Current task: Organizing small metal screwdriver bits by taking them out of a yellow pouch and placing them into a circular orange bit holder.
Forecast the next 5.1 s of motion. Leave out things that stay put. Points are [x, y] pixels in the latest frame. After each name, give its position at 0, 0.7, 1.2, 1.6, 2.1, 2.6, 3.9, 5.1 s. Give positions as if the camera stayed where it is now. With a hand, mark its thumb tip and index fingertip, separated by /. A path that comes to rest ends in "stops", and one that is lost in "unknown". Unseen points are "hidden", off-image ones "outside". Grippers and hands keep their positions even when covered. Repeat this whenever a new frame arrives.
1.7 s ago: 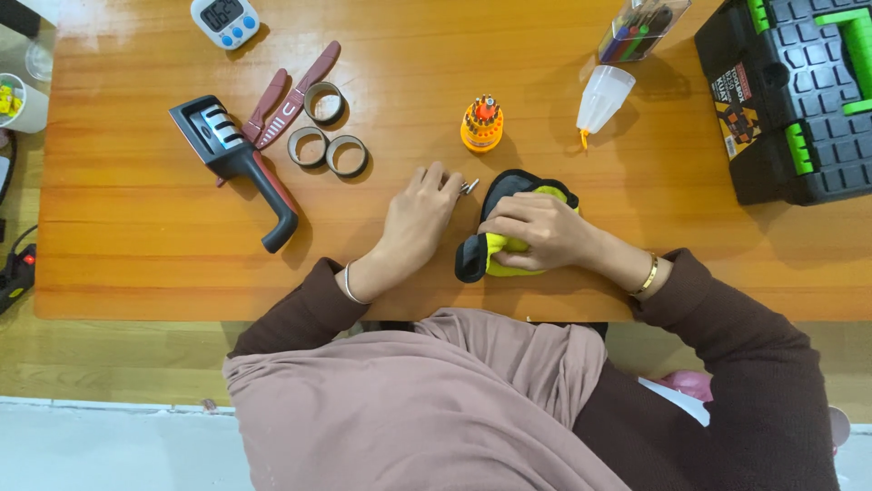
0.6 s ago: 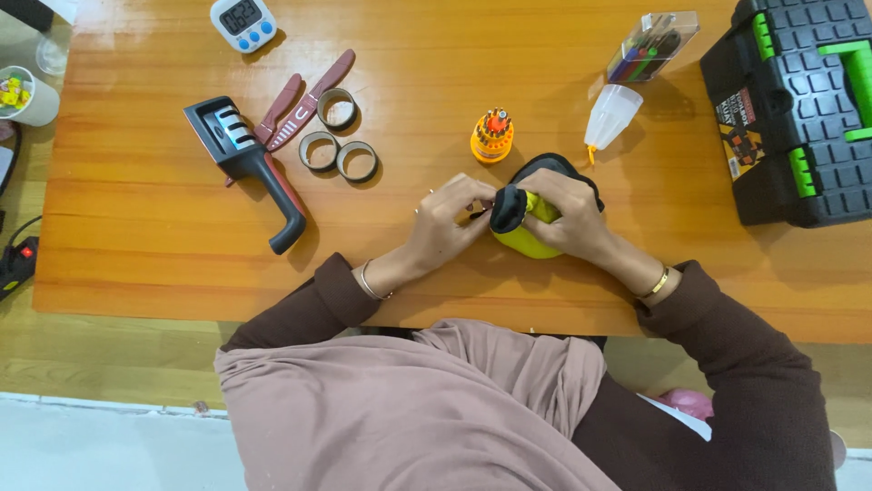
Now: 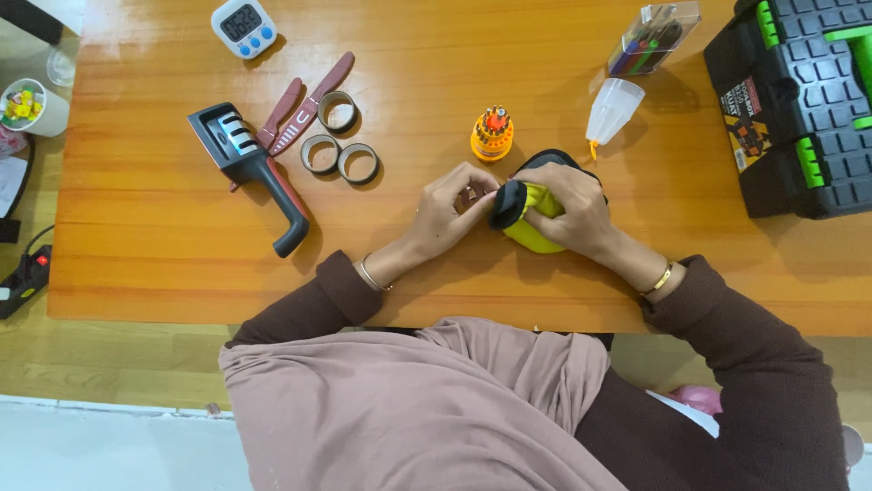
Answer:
small metal screwdriver bit: [495, 192] [499, 192] [499, 192] [501, 191] [499, 191] hidden [475, 134] [494, 137]
left hand: [496, 195]/[491, 187] [498, 195]/[492, 190] [494, 190]/[491, 189] [490, 185]/[486, 189] [497, 195]/[493, 188] [496, 193]/[495, 187] [464, 141]/[462, 132] [483, 147]/[488, 133]
right hand: [525, 207]/[519, 182] [524, 209]/[523, 184] [526, 201]/[529, 179] [528, 202]/[531, 181] [525, 203]/[528, 181] [525, 205]/[528, 181] [510, 231]/[511, 210] [508, 227]/[509, 206]

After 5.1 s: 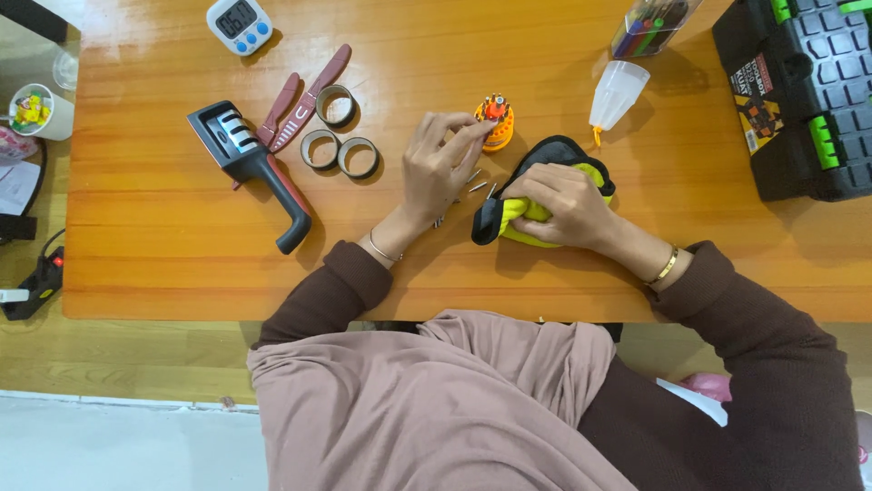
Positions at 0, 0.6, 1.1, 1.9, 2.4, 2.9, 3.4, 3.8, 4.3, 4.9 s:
left hand: [482, 137]/[487, 122] [482, 137]/[480, 129] [481, 135]/[483, 126] [478, 141]/[482, 126] [479, 182]/[471, 174] [482, 187]/[470, 179] [491, 181]/[495, 172] [503, 191]/[507, 181] [499, 184]/[500, 176] [494, 190]/[490, 165]
right hand: [510, 218]/[510, 196] [513, 216]/[510, 196] [512, 217]/[510, 196] [514, 216]/[513, 195] [516, 217]/[516, 198] [518, 211]/[516, 190] [519, 206]/[518, 177] [528, 206]/[519, 184] [523, 196]/[550, 165] [526, 184]/[534, 157]

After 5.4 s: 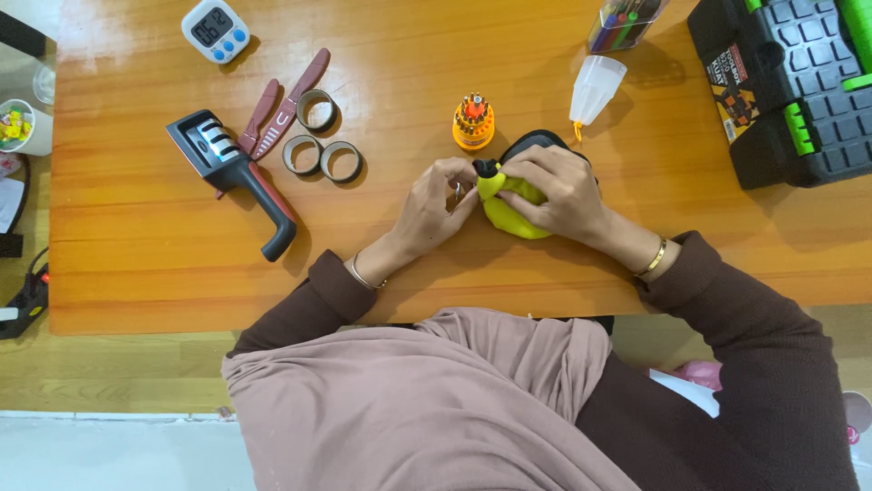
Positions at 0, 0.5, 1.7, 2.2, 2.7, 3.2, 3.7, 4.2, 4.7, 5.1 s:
left hand: [477, 189]/[466, 167] [478, 185]/[468, 174] [464, 145]/[456, 138] [470, 137]/[464, 131] [471, 128]/[465, 124] [474, 129]/[470, 121] [477, 136]/[473, 125] [469, 137]/[469, 123] [474, 199]/[440, 143] [459, 192]/[450, 146]

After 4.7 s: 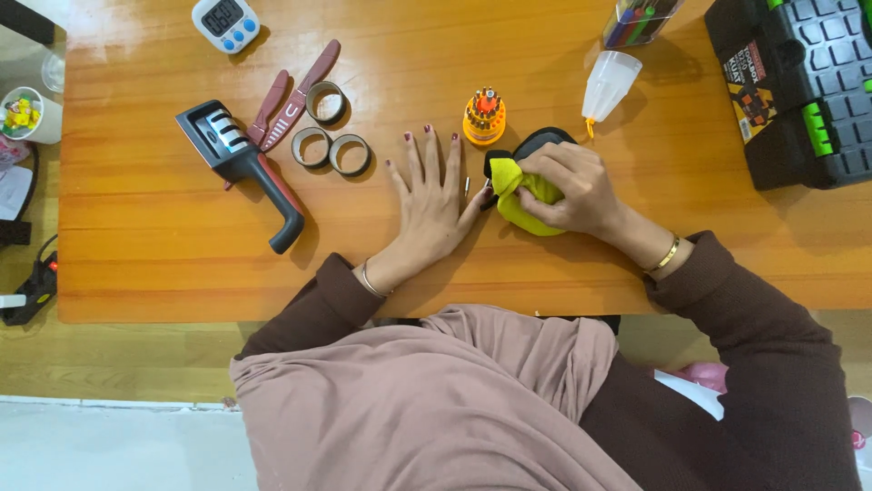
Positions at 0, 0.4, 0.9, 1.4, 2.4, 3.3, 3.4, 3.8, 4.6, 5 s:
small metal screwdriver bit: hidden hidden hidden hidden hidden hidden hidden [457, 197] [474, 201] [484, 203]
pile of metal screwdriver bits: [467, 187] [470, 184] [442, 203] [448, 198] [461, 197] stops
left hand: [484, 194]/[451, 136] [469, 186]/[461, 139] [471, 234]/[473, 153] [465, 223]/[463, 155] [464, 216]/[467, 197] [460, 218]/[461, 184] [458, 217]/[457, 187] [455, 205]/[458, 189] [482, 214]/[478, 207] [474, 207]/[474, 200]
right hand: [520, 185]/[524, 166] [523, 184]/[529, 165] [523, 185]/[529, 164] [523, 187]/[528, 164] [520, 188]/[522, 168] [524, 177]/[530, 149] [524, 177]/[530, 150] [523, 179]/[529, 151] [513, 213]/[508, 193] [509, 211]/[512, 194]

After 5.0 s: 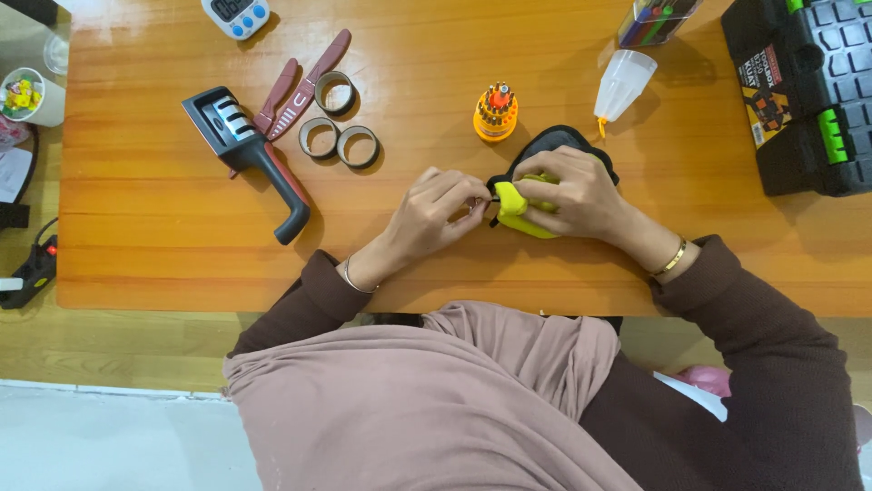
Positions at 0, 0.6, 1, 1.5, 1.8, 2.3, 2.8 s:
small metal screwdriver bit: [493, 200] [494, 205] [464, 165] [460, 84] [466, 106] [477, 113] [481, 117]
left hand: [483, 204]/[484, 198] [486, 211]/[485, 204] [455, 175]/[479, 152] [454, 90]/[450, 79] [462, 105]/[458, 92] [469, 117]/[465, 103] [472, 121]/[477, 108]
right hand: [518, 209]/[521, 192] [518, 209]/[523, 199] [518, 205]/[519, 184] [516, 199]/[515, 171] [517, 191]/[516, 163] [518, 186]/[522, 155] [518, 188]/[521, 157]

